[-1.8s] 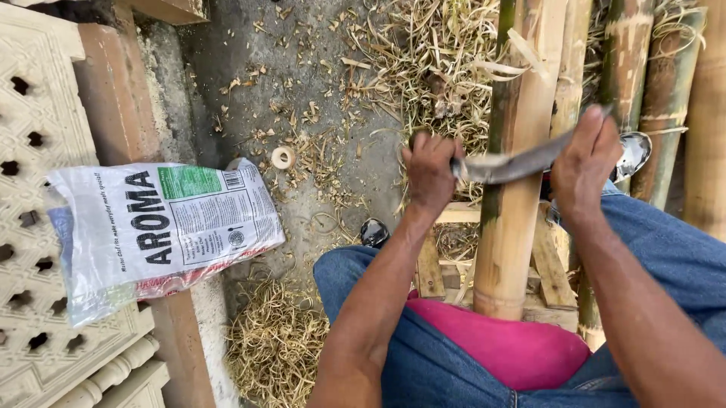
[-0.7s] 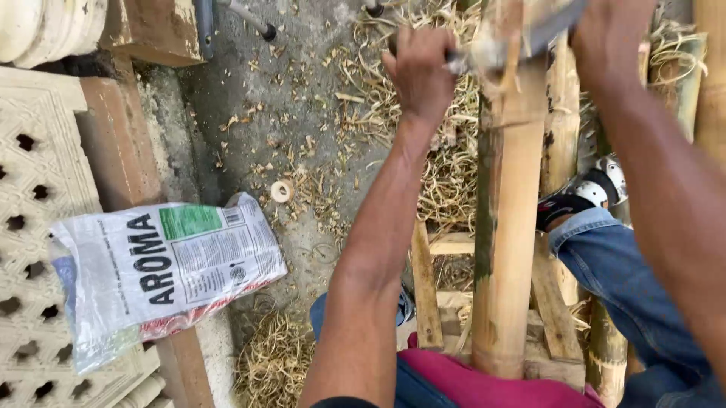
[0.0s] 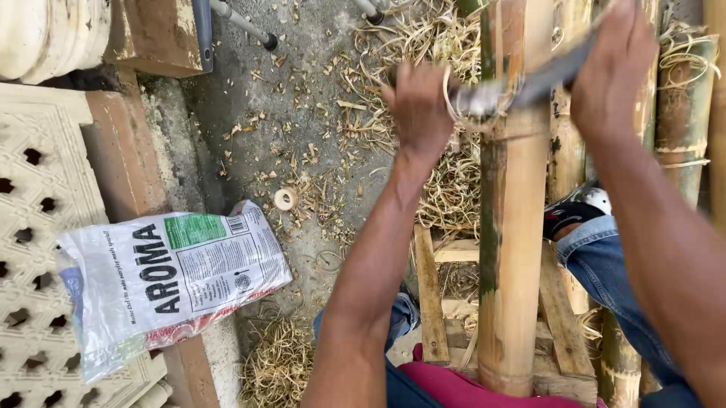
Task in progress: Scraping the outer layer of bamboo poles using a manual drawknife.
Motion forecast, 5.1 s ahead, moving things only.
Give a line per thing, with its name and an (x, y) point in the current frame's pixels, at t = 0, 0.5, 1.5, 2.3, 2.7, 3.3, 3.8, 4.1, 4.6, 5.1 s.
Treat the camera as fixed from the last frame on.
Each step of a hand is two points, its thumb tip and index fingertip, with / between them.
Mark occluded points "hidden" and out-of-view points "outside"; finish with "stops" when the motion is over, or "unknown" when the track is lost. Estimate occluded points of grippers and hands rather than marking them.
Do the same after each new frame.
curved metal knife with dark handle: (510, 94) (515, 176) outside (500, 65) (494, 26) (486, 28) (494, 106) (488, 33) (496, 28) (473, 216)
left hand: (460, 73)/(451, 75) (465, 135)/(453, 153) outside/(456, 1) (453, 62)/(450, 77) (445, 24)/(444, 42) (445, 28)/(443, 47) (446, 96)/(446, 118) (450, 48)/(450, 65) (451, 54)/(451, 59) (497, 242)/(504, 246)
right hand: (605, 19)/(593, 50) (623, 95)/(599, 132) outside/(602, 2) outside/(588, 12) outside/(592, 3) outside (578, 3)/(576, 32) outside outside (493, 270)/(566, 230)

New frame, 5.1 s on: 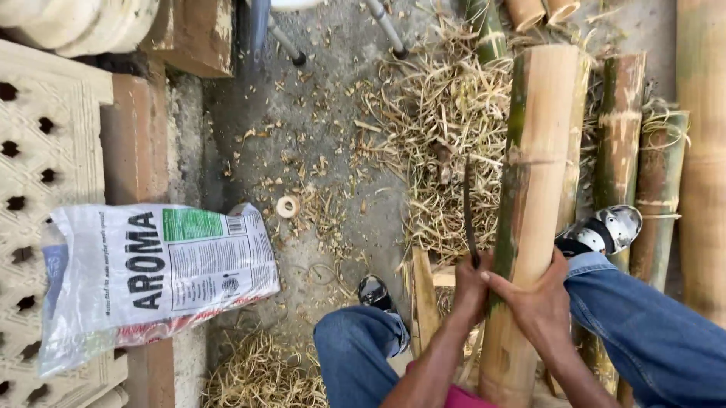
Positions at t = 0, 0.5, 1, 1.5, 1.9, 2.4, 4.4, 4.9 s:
curved metal knife with dark handle: (470, 224) (471, 272) (446, 281) (390, 328) (401, 328) (399, 330) (446, 282) (497, 354)
left hand: (490, 250)/(494, 257) (493, 286)/(504, 296) (459, 307)/(455, 309) (365, 344)/(359, 340) (372, 342)/(364, 343) (372, 348)/(365, 346) (427, 302)/(420, 297) (469, 347)/(467, 340)
right hand: (488, 269)/(554, 242) (510, 293)/(523, 269) (513, 304)/(535, 282) outside outside outside outside/(718, 325) (572, 321)/(544, 336)

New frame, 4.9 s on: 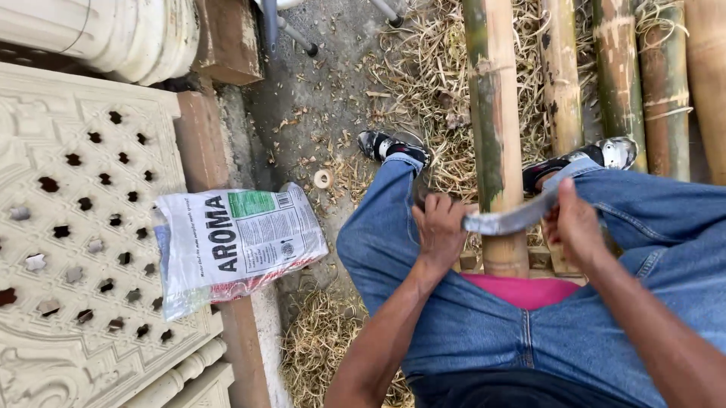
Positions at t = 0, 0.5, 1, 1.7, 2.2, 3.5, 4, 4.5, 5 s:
curved metal knife with dark handle: (505, 223) (490, 168) (492, 217) (475, 105) (488, 212) (490, 206) (475, 90) (484, 200) (477, 102)
left hand: (471, 214)/(469, 210) (453, 146)/(448, 157) (458, 197)/(450, 206) (436, 85)/(436, 92) (455, 187)/(445, 196) (456, 168)/(447, 181) (446, 59)/(439, 69) (454, 174)/(448, 180) (444, 73)/(439, 83)
right hand: (569, 182)/(551, 207) (545, 124)/(538, 153) (548, 180)/(539, 207) (542, 58)/(528, 93) (546, 178)/(532, 202) (554, 177)/(539, 203) (546, 48)/(530, 73) (550, 167)/(536, 191) (547, 60)/(529, 88)

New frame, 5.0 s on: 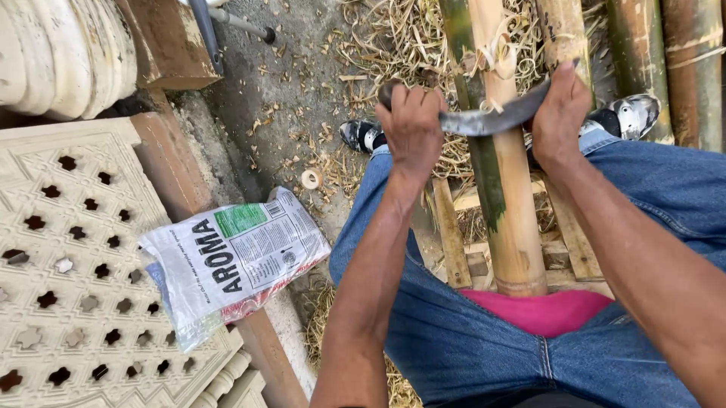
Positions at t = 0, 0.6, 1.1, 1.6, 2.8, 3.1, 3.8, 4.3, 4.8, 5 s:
curved metal knife with dark handle: (485, 122) (471, 74) (502, 203) (502, 234) (506, 197) (487, 98) (517, 236) (485, 89) (498, 143) (482, 80)
left hand: (443, 95)/(437, 106) (425, 50)/(424, 54) (459, 185)/(455, 195) (454, 200)/(449, 218) (458, 184)/(455, 195) (443, 98)/(442, 103) (467, 215)/(465, 225) (436, 81)/(434, 91) (450, 123)/(446, 135) (437, 66)/(433, 77)
right hand: (570, 63)/(547, 96) (558, 3)/(537, 38) (574, 139)/(559, 171) (571, 178)/(555, 188) (571, 138)/(568, 164) (560, 23)/(553, 60) (586, 192)/(563, 202) (565, 12)/(563, 52) (583, 69)/(570, 99) outside/(564, 25)

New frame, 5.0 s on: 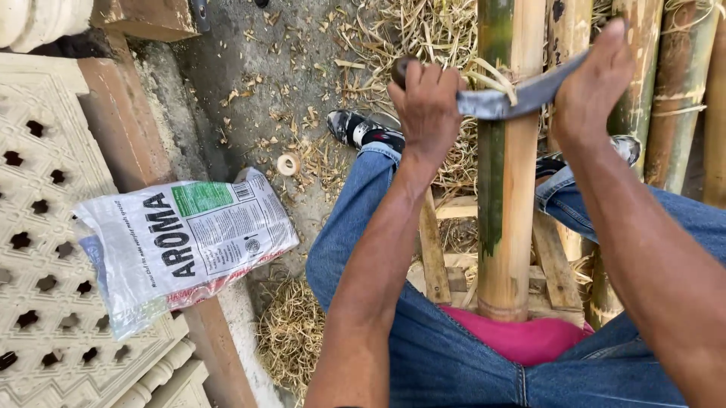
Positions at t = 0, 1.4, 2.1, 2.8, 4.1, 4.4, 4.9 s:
curved metal knife with dark handle: (506, 103) (508, 114) outside outside outside (509, 61) outside
left hand: (464, 78)/(457, 88) (453, 59)/(458, 66) outside outside outside (467, 53)/(464, 70) (466, 5)/(463, 20)
right hand: (625, 29)/(598, 65) outside outside outside outside outside outside

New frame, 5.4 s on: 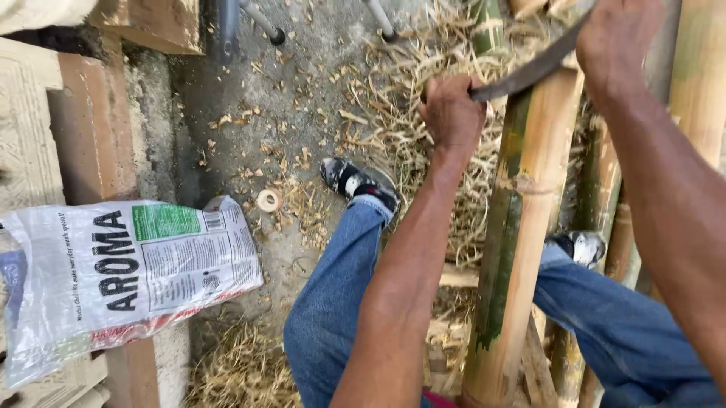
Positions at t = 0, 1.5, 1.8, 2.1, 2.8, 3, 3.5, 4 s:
curved metal knife with dark handle: (522, 78) hidden (451, 343) (447, 344) (430, 322) (433, 325) outside outside
thick half-peeled bamboo pole with green strip: (517, 227) (530, 326) (538, 342) (523, 324) (516, 294) (506, 300) stops
left hand: (473, 83)/(476, 100) (463, 348)/(468, 353) (462, 356)/(464, 364) (461, 359)/(463, 367) (441, 349)/(443, 355) (425, 355)/(417, 357) outside (432, 381)/(419, 389)
right hand: outside/(609, 20) (478, 364)/(534, 346) (481, 373)/(539, 360) (474, 359)/(534, 343) (482, 339)/(516, 315) (569, 344)/(558, 336) (579, 393)/(544, 394) (542, 386)/(520, 399)

